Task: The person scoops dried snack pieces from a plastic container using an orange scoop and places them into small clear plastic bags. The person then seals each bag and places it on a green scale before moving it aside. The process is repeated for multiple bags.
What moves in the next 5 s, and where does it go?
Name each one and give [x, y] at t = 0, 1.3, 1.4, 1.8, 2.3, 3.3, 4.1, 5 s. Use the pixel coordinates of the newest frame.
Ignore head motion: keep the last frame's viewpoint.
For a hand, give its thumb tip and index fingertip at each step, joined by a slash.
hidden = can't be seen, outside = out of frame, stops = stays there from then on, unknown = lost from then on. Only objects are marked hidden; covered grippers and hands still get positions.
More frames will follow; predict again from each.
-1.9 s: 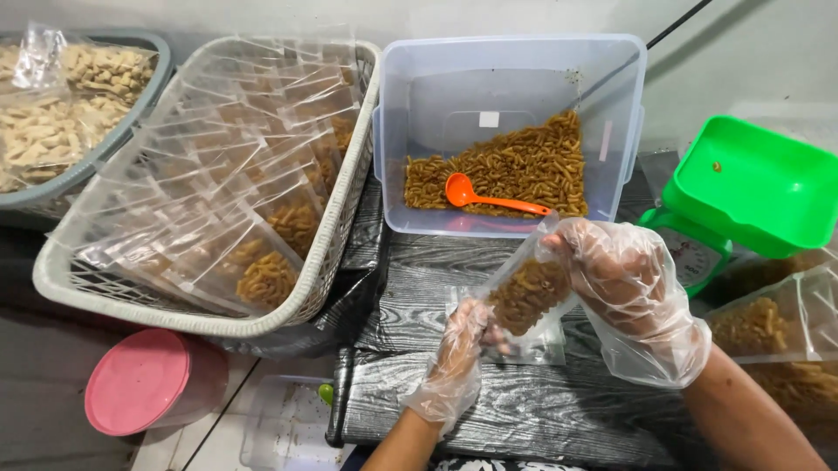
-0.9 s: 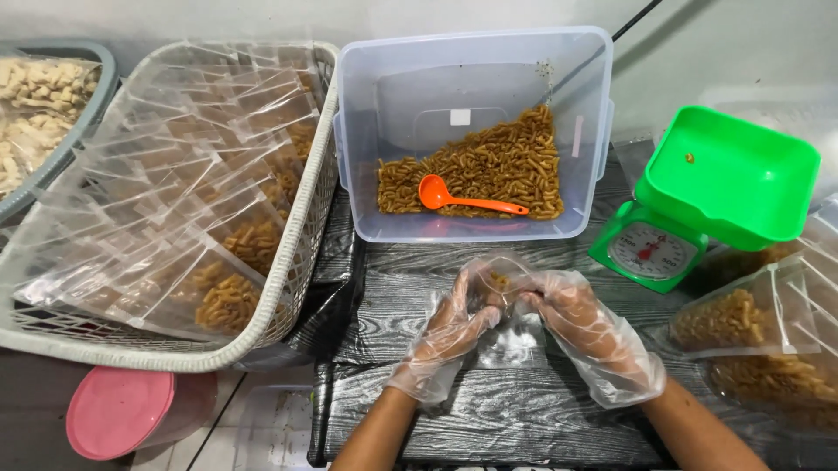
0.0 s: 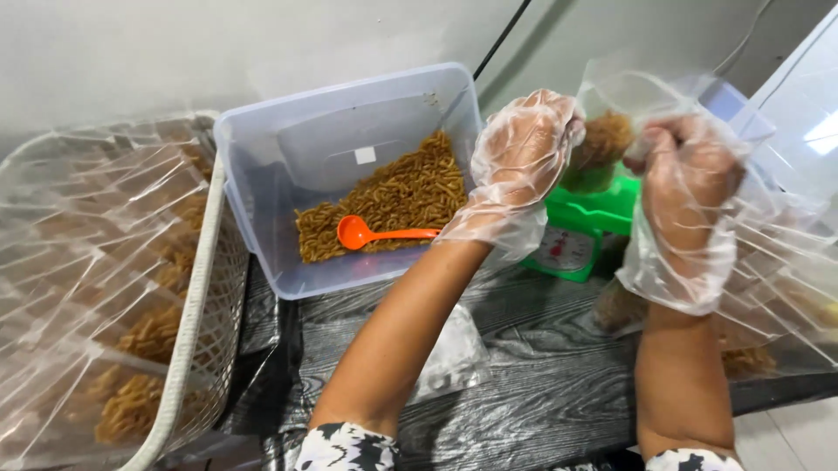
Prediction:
clear plastic snack bag: [615, 128] [598, 154] [598, 154] [598, 154] [613, 132] [422, 344] [427, 350] [555, 310]
left hand: [575, 128]/[567, 132] [444, 289]/[449, 273] [426, 313]/[433, 300] [419, 325]/[427, 312] [436, 316]/[443, 295] [425, 365]/[430, 337] [407, 342]/[411, 336] [411, 336]/[412, 329]
right hand: [662, 128]/[646, 131] [490, 354]/[477, 352] [489, 348]/[480, 349] [671, 146]/[708, 106] [679, 122]/[674, 131] [443, 334]/[434, 333] [447, 326]/[444, 332] [576, 312]/[578, 315]

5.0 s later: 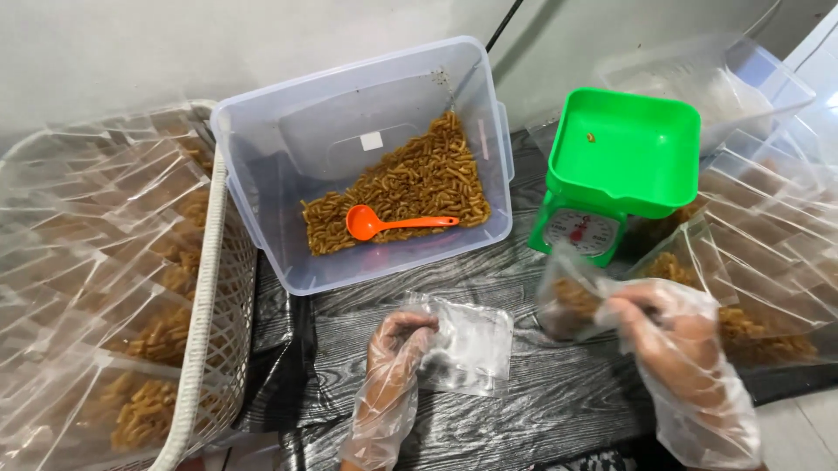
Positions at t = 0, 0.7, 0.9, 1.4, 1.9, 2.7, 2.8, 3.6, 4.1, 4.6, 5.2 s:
clear plastic snack bag: [580, 298] [679, 304] [683, 308] [708, 312] [683, 324] stops
clear plastic snack bag: hidden hidden hidden hidden [465, 341] [419, 323] [417, 322] [389, 324] [389, 325] [352, 317] [346, 315]
orange plastic scoop: [386, 224] [386, 224] [386, 224] [386, 224] [386, 224] [386, 224] [386, 224] [386, 224] [386, 224] [383, 226] [332, 239]
stack of empty clear bags: [461, 344] [461, 344] [461, 344] [461, 344] [466, 353] [447, 369] stops
left hand: [429, 330]/[429, 322] [595, 356]/[577, 286] [630, 336]/[621, 269] [578, 285]/[591, 258] [445, 325]/[445, 304] [387, 343]/[324, 298] [378, 352]/[313, 306] [421, 371]/[354, 268] [415, 341]/[368, 266] [388, 310]/[324, 272] [386, 312]/[320, 271]
right hand: [604, 301]/[606, 304] [739, 332]/[762, 318] [674, 358]/[681, 355] [596, 333]/[587, 326] [492, 347]/[481, 299] [466, 306]/[452, 309] [460, 304]/[447, 309] [424, 310]/[401, 288] [415, 370]/[398, 337] [399, 233]/[411, 224] [340, 228]/[358, 225]

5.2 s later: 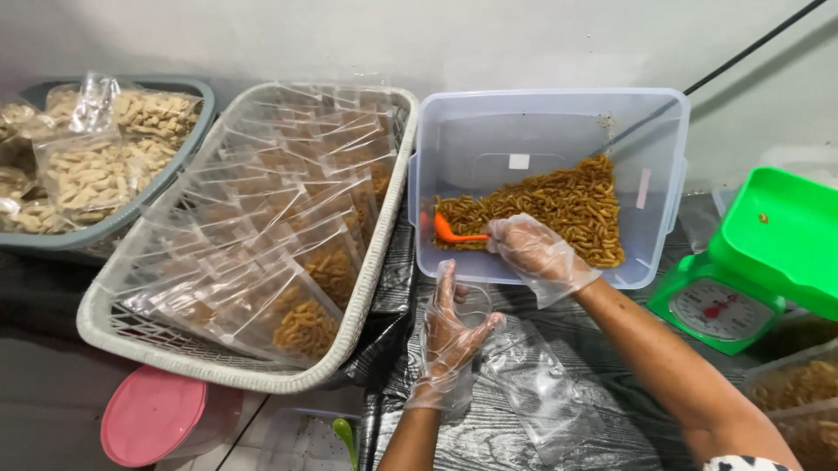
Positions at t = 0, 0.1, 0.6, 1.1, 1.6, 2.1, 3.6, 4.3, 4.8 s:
clear plastic snack bag: [465, 307] [464, 309] [477, 309] [479, 310] [471, 310] [471, 310] [480, 309] stops
orange plastic scoop: [463, 237] [476, 236] [545, 228] [516, 268] [509, 239] [534, 227] [532, 240] [576, 224] [526, 259]
left hand: [504, 317]/[451, 261] [503, 318]/[451, 262] [516, 320]/[463, 261] [519, 320]/[465, 262] [513, 322]/[461, 264] [510, 323]/[459, 265] [518, 317]/[467, 261] stops
right hand: [479, 229]/[494, 231] [488, 227]/[502, 231] [540, 217]/[554, 233] [557, 269]/[568, 297] [554, 275]/[537, 235] [540, 226]/[529, 192] [578, 237]/[574, 240] [610, 230]/[610, 242] [561, 275]/[581, 303]

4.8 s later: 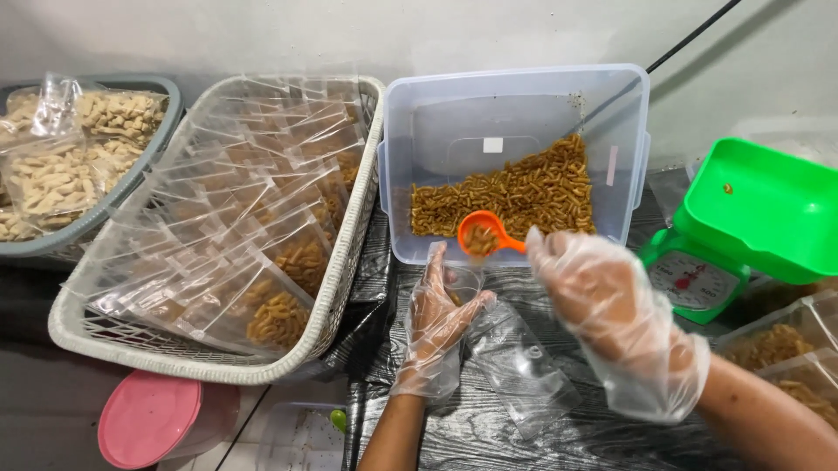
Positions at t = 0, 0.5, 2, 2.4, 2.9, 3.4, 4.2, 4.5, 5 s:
clear plastic snack bag: [458, 288] [426, 297] [459, 291] [456, 293] [450, 295] [455, 293] [462, 291] [456, 294] [453, 292]
orange plastic scoop: [499, 239] [506, 210] [544, 203] [479, 253] [524, 238] [573, 200] [495, 247] [500, 227] [537, 210]
left hand: [496, 296]/[446, 244] [466, 300]/[413, 253] [491, 292]/[446, 237] [491, 296]/[442, 240] [485, 299]/[441, 247] [493, 301]/[450, 247] [495, 297]/[446, 238] [489, 298]/[442, 240] [489, 298]/[447, 245]
right hand: [531, 253]/[553, 280] [540, 221]/[523, 199] [584, 214]/[590, 236] [534, 277]/[516, 252] [564, 232]/[579, 249] [598, 204]/[610, 216] [546, 274]/[531, 239] [544, 258]/[541, 246] [564, 216]/[560, 226]

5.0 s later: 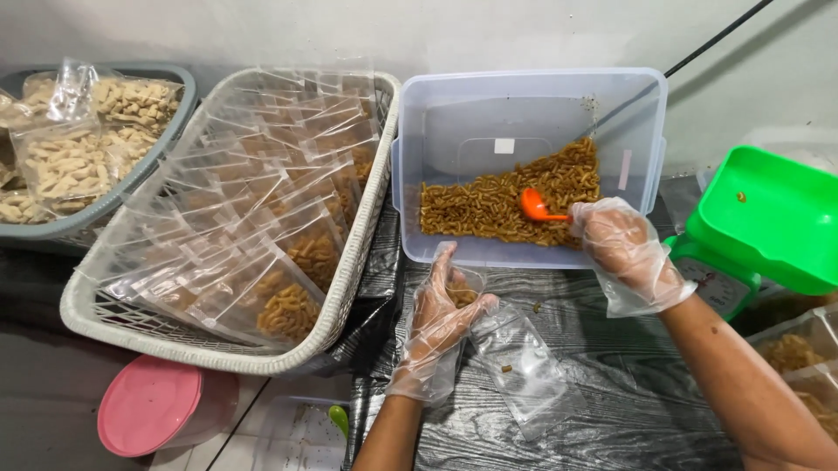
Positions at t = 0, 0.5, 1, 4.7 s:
clear plastic snack bag: [461, 292] [467, 293] [473, 296] [403, 340]
orange plastic scoop: [546, 213] [571, 202] [499, 255] [525, 218]
left hand: [498, 299]/[456, 244] [500, 299]/[461, 245] [506, 303]/[453, 242] [427, 339]/[395, 305]
right hand: [574, 220]/[568, 230] [601, 213]/[614, 234] [551, 287]/[539, 257] [455, 318]/[446, 322]

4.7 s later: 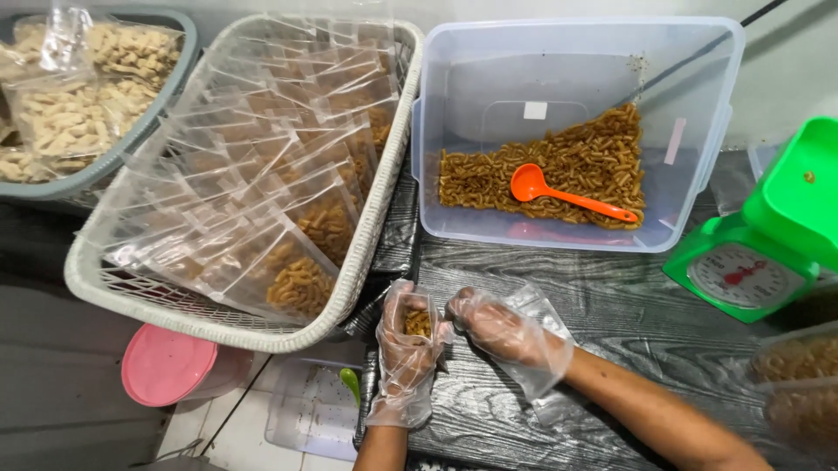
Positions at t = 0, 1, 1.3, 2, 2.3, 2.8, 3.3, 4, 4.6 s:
clear plastic snack bag: [418, 322] [483, 275] [505, 240] [515, 176] [523, 149] [527, 153] [519, 147] [523, 151] [530, 143]
orange plastic scoop: [555, 192] [555, 192] [555, 192] [533, 190] [571, 168] [587, 104] [570, 128] [606, 136] [584, 89]
left hand: [444, 322]/[410, 285] [533, 280]/[489, 219] [564, 246]/[510, 194] [555, 193]/[517, 154] [553, 164]/[513, 126] [553, 165]/[510, 144] [542, 165]/[504, 122] [545, 169]/[504, 136] [553, 166]/[514, 123]
right hand: [472, 298]/[463, 303] [548, 231]/[532, 256] [564, 145]/[562, 158] [558, 211]/[550, 198] [593, 171]/[595, 167] [619, 121]/[616, 127] [585, 139]/[588, 156] [623, 155]/[628, 158] [603, 148]/[610, 155]

